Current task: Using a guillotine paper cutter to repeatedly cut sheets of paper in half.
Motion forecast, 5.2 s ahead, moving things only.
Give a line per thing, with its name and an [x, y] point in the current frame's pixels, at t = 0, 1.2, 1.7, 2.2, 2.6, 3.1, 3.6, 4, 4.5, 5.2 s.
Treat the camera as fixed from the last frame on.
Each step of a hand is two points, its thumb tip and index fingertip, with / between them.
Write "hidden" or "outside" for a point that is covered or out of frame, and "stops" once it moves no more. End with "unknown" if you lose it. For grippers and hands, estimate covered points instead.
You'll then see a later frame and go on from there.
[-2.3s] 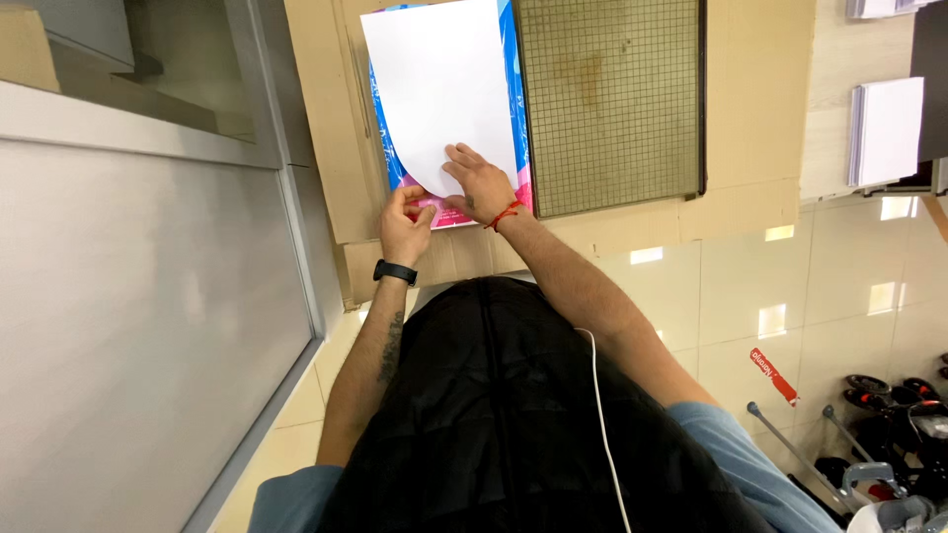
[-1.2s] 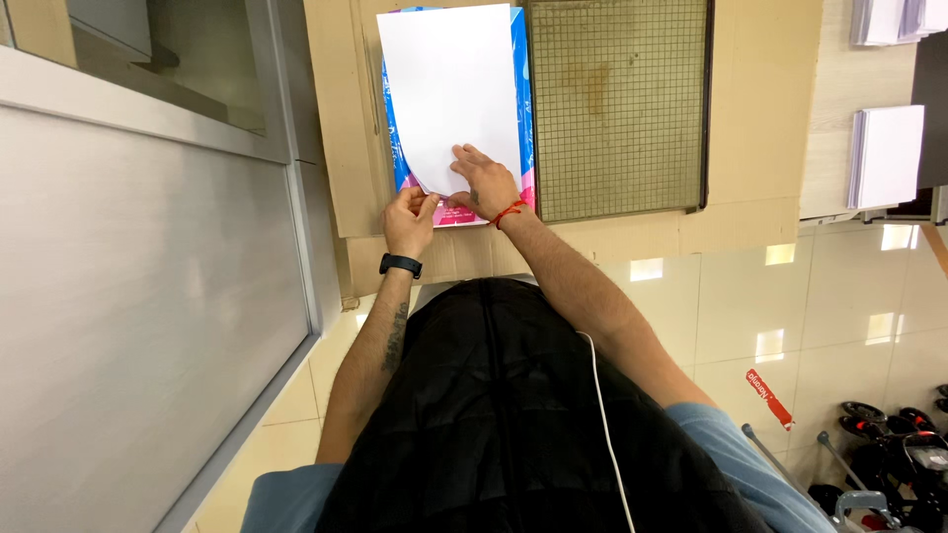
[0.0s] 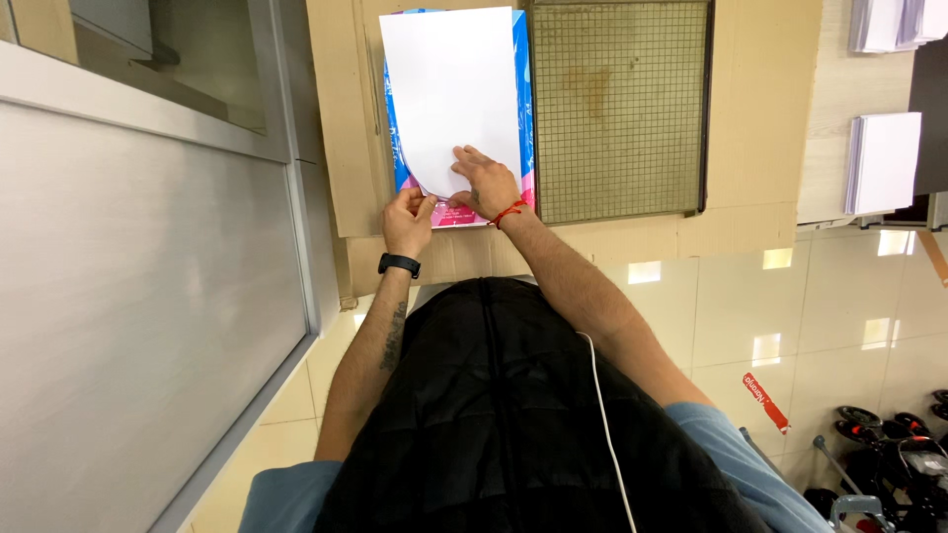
thin batch of white paper sheets: [452, 99] [467, 78] [595, 198] [671, 182] [611, 143] [612, 152] [670, 133] [705, 74] [707, 63] [694, 66]
left hand: [438, 196]/[429, 190] [441, 194]/[424, 162] [512, 175]/[510, 165] [583, 176]/[585, 170] [563, 171]/[557, 161] [555, 188]/[547, 187] [633, 154]/[618, 148] [662, 101]/[664, 69] [687, 90]/[671, 58] [686, 87]/[668, 56]
right hand: [449, 204]/[450, 170] [487, 159]/[472, 154] [695, 213]/[679, 209] [761, 191]/[759, 183] [668, 168]/[665, 168] [690, 174]/[685, 174] [714, 168]/[712, 170] [750, 116]/[749, 120] [741, 108]/[739, 114] [701, 116]/[691, 127]

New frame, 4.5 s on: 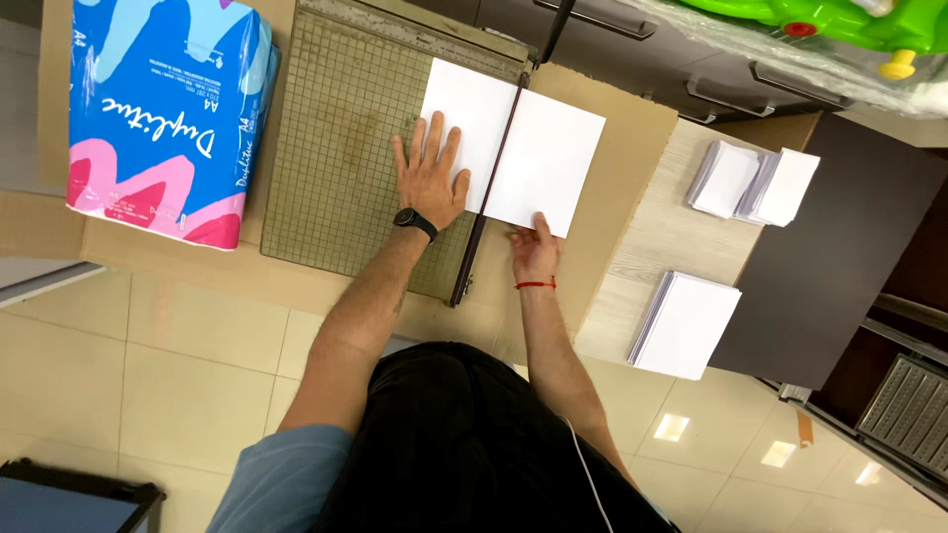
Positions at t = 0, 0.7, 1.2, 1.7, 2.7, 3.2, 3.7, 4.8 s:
black guillotine blade arm: [558, 30] [558, 30] [558, 30] [558, 30] [558, 30] outside outside [491, 200]
left hand: [468, 168]/[458, 128] [472, 165]/[457, 124] [474, 163]/[458, 122] [474, 163]/[456, 120] [478, 148]/[473, 111] [489, 152]/[491, 91] [488, 154]/[493, 94] [474, 173]/[489, 127]
right hand: [537, 210]/[537, 215] [507, 201]/[499, 208] stops

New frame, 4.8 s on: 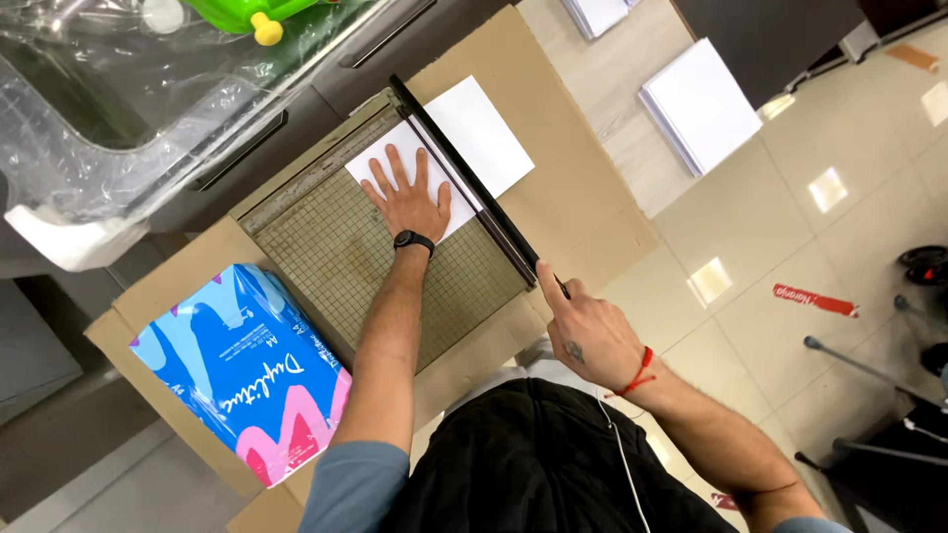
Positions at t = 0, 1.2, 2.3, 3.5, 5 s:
thin batch of white paper sheets: [441, 157] [449, 155] [434, 148] [446, 152] [509, 154]
black guillotine blade arm: [477, 188] [461, 194] outside [387, 64] [387, 64]
left hand: [445, 182]/[420, 146] [453, 191]/[423, 147] [445, 173]/[408, 129] [456, 179]/[422, 141] [506, 159]/[475, 121]
right hand: [559, 317]/[538, 265] [541, 299]/[533, 269] outside [475, 155]/[480, 158] [621, 263]/[627, 280]

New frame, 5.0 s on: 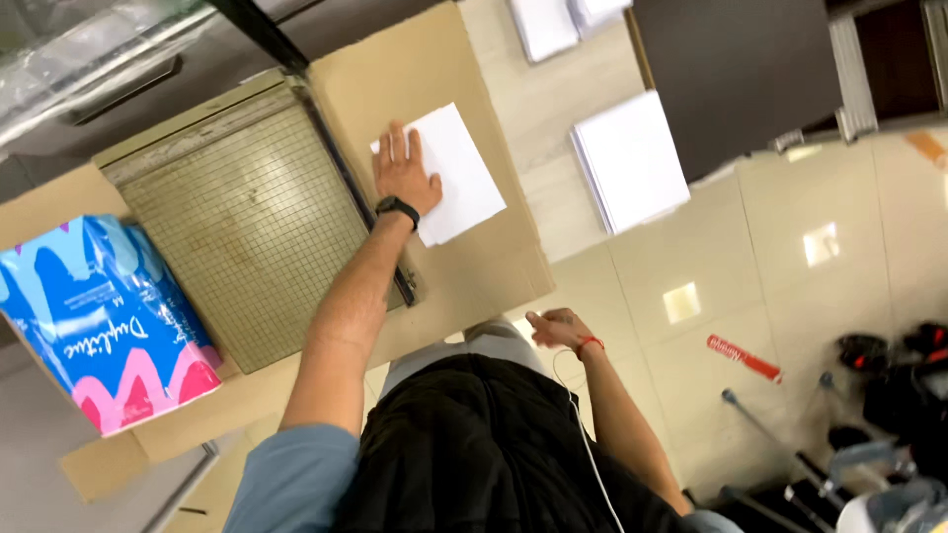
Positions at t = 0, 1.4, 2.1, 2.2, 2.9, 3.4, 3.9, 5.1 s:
thin batch of white paper sheets: [441, 175] [498, 267] [490, 260] [494, 260] [510, 255] [609, 216] [618, 188] [629, 171]
left hand: [437, 180]/[413, 133] [459, 251]/[464, 251] [446, 246]/[465, 244] [447, 247]/[466, 245] [476, 239]/[476, 228] [568, 180]/[571, 169] [581, 156]/[582, 150] [662, 318]/[649, 263]
right hand: [522, 313]/[530, 327] [518, 280]/[524, 273] [508, 274]/[526, 259] [507, 273]/[522, 260] [528, 275]/[536, 268] [629, 243]/[625, 250] [631, 225]/[627, 237] [522, 298]/[530, 295]

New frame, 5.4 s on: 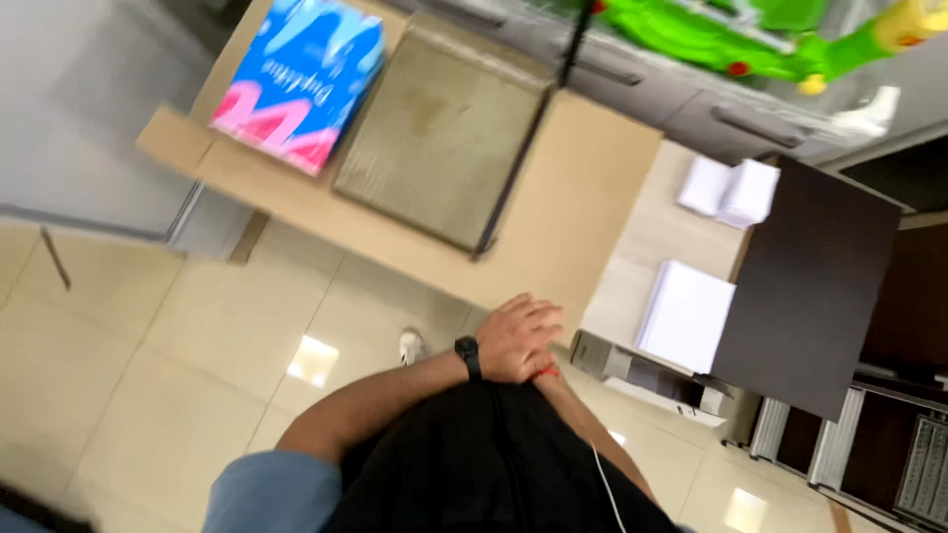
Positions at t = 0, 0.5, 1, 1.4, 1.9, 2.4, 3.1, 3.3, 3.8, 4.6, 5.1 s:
left hand: [558, 357]/[565, 327] [372, 357]/[387, 302] [314, 318]/[318, 302] [270, 226]/[283, 215] [267, 151]/[268, 144] [270, 152]/[269, 150] [243, 142]/[252, 124] [241, 142]/[250, 119] [235, 141]/[242, 127] [228, 124]/[235, 115] [226, 126]/[231, 116]
right hand: [497, 300]/[502, 297] [354, 315]/[353, 303] [260, 301]/[251, 286] [290, 265]/[279, 250] [284, 203]/[305, 181] [295, 168]/[306, 168] [286, 151]/[307, 154] [284, 147]/[307, 151] [310, 156]/[319, 158] [306, 155]/[306, 154] [297, 155]/[297, 149]

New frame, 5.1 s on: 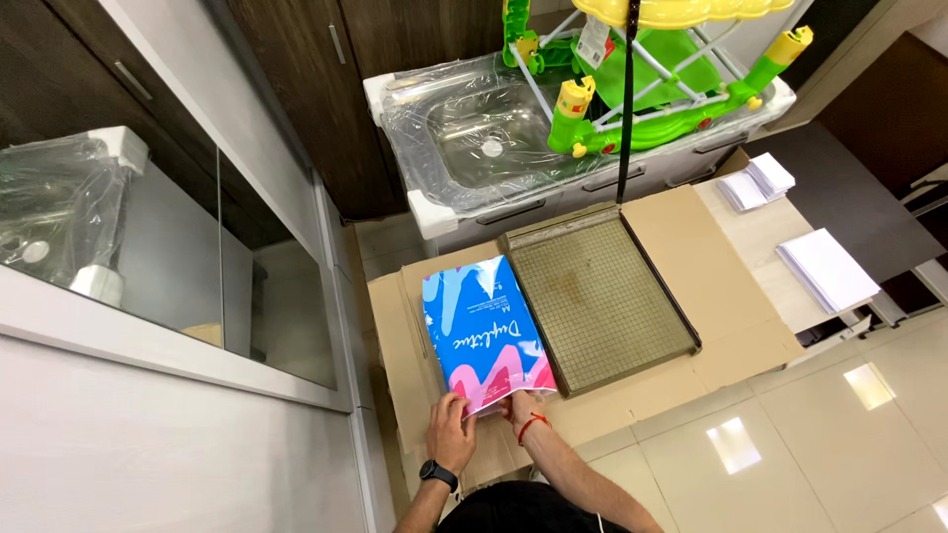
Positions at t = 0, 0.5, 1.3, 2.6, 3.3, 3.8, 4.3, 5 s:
thick batch of white paper sheets: hidden hidden hidden [523, 416] [569, 464] [659, 438] [662, 320] [634, 316]
left hand: [475, 410]/[471, 398] [474, 410]/[471, 400] [473, 409]/[472, 403] [484, 411]/[482, 410] [502, 415]/[496, 398] [577, 381]/[564, 340] [600, 327]/[594, 322] [584, 322]/[585, 318]
right hand: [511, 389]/[507, 384] [508, 388]/[507, 385] [508, 389]/[504, 385] [523, 408]/[528, 415] [612, 481]/[618, 470] [722, 462]/[722, 461] [712, 321]/[709, 312] [663, 304]/[663, 294]

